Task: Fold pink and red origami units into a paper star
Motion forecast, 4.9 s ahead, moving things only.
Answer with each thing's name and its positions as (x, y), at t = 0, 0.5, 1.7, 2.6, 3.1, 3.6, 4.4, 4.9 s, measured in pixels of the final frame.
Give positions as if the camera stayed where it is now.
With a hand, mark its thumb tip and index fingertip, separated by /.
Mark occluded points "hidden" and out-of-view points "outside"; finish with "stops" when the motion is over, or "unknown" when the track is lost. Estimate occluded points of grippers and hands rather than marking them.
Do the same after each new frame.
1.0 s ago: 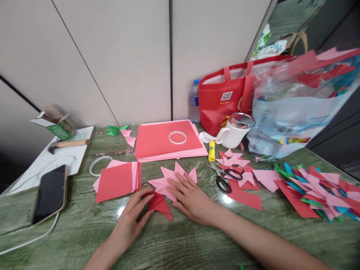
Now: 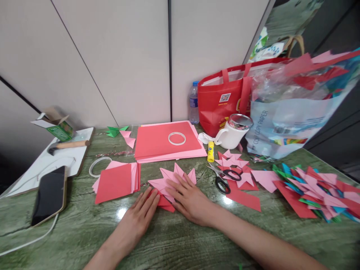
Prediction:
left hand: (145, 212)/(164, 197) (150, 210)/(164, 195) (159, 206)/(161, 197) (155, 209)/(163, 199) (155, 214)/(163, 199) stops

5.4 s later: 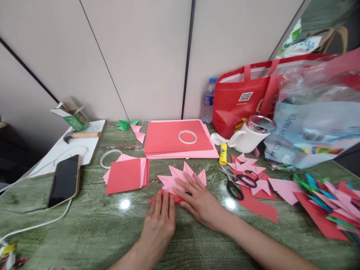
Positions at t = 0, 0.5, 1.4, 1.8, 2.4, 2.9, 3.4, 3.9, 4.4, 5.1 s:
left hand: (165, 212)/(172, 198) (166, 210)/(173, 197) (163, 211)/(170, 197) (162, 210)/(170, 197) (163, 210)/(170, 196) (161, 211)/(172, 199) (161, 212)/(172, 198) (161, 209)/(171, 196) (161, 208)/(172, 195) (168, 204)/(172, 195)

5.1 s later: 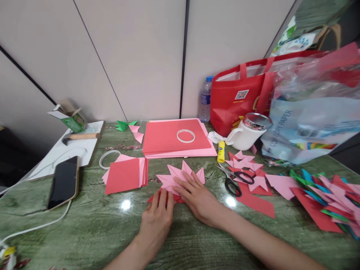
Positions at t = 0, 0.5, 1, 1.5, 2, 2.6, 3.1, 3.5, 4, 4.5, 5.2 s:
folded red origami unit: (167, 197) (167, 198) (166, 200) (166, 202) (171, 203) (180, 201) stops
left hand: (167, 202)/(171, 193) (165, 204)/(171, 195) (175, 201)/(173, 193) (176, 203)/(174, 196) (163, 203)/(167, 201) (163, 198)/(177, 192) (173, 198)/(187, 190) (174, 199)/(185, 192) (172, 197)/(186, 187) (172, 197)/(187, 187) (177, 198)/(187, 186)
right hand: (183, 198)/(171, 189) (183, 198)/(172, 189) (182, 198)/(172, 190) (181, 197)/(173, 185) (182, 197)/(172, 187) (183, 196)/(173, 183) (185, 196)/(183, 169) (184, 197)/(176, 177) (204, 190)/(192, 183) (200, 195)/(189, 186) (193, 193)/(187, 180)

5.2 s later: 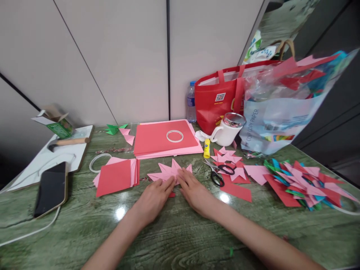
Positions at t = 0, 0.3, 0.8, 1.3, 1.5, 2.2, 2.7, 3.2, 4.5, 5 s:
folded red origami unit: (171, 194) (171, 194) (171, 194) (171, 194) (171, 194) (171, 194) (171, 194) (171, 194) (159, 194) (165, 194)
left hand: (167, 194)/(177, 183) (164, 192)/(175, 181) (162, 193)/(173, 181) (157, 195)/(172, 179) (159, 194)/(170, 182) (159, 195)/(168, 185) (160, 195)/(169, 184) (160, 195)/(168, 184) (155, 190)/(158, 171) (157, 197)/(165, 188)
right hand: (182, 188)/(176, 177) (183, 189)/(176, 178) (183, 192)/(176, 178) (178, 194)/(170, 178) (179, 198)/(169, 181) (177, 198)/(169, 182) (175, 199)/(169, 181) (175, 200)/(169, 181) (168, 194)/(170, 181) (170, 193)/(170, 181)

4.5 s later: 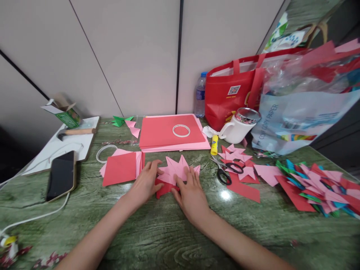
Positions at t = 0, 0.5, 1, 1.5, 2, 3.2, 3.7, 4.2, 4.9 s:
folded red origami unit: (164, 187) (170, 189) (153, 189) (151, 189) hidden (150, 188) stops
left hand: (160, 183)/(163, 164) (161, 190)/(169, 182) (166, 195)/(171, 181) (167, 194)/(172, 180) (166, 190)/(171, 189) (174, 184)/(178, 179) (173, 184)/(179, 175) (171, 182)/(179, 174) (170, 181)/(178, 172)
right hand: (173, 188)/(174, 175) (174, 187)/(174, 176) (175, 188)/(175, 176) (176, 188)/(175, 177) (175, 186)/(174, 174) (189, 187)/(183, 177) (199, 178)/(184, 168) (194, 182)/(182, 171) (193, 182)/(182, 172)

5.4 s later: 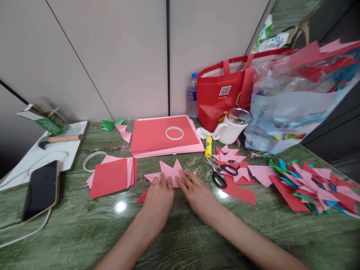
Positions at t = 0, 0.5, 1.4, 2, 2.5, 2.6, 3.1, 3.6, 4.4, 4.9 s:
folded red origami unit: (142, 197) (140, 199) (161, 210) (161, 210) (161, 210) (161, 210) (161, 210) (161, 210) (152, 196) (152, 197)
left hand: (164, 191)/(171, 181) (163, 191)/(170, 181) (161, 191)/(167, 183) (161, 190)/(165, 183) (162, 189)/(165, 187) (163, 189)/(165, 187) (162, 191)/(168, 186) (145, 177)/(152, 169) (158, 207)/(172, 197) (158, 205)/(173, 198)
right hand: (185, 189)/(176, 178) (187, 189)/(177, 179) (187, 186)/(177, 181) (186, 183)/(184, 185) (173, 193)/(172, 184) (168, 197)/(172, 186) (174, 192)/(172, 185) (175, 195)/(170, 184) (179, 188)/(173, 187) (183, 186)/(173, 185)

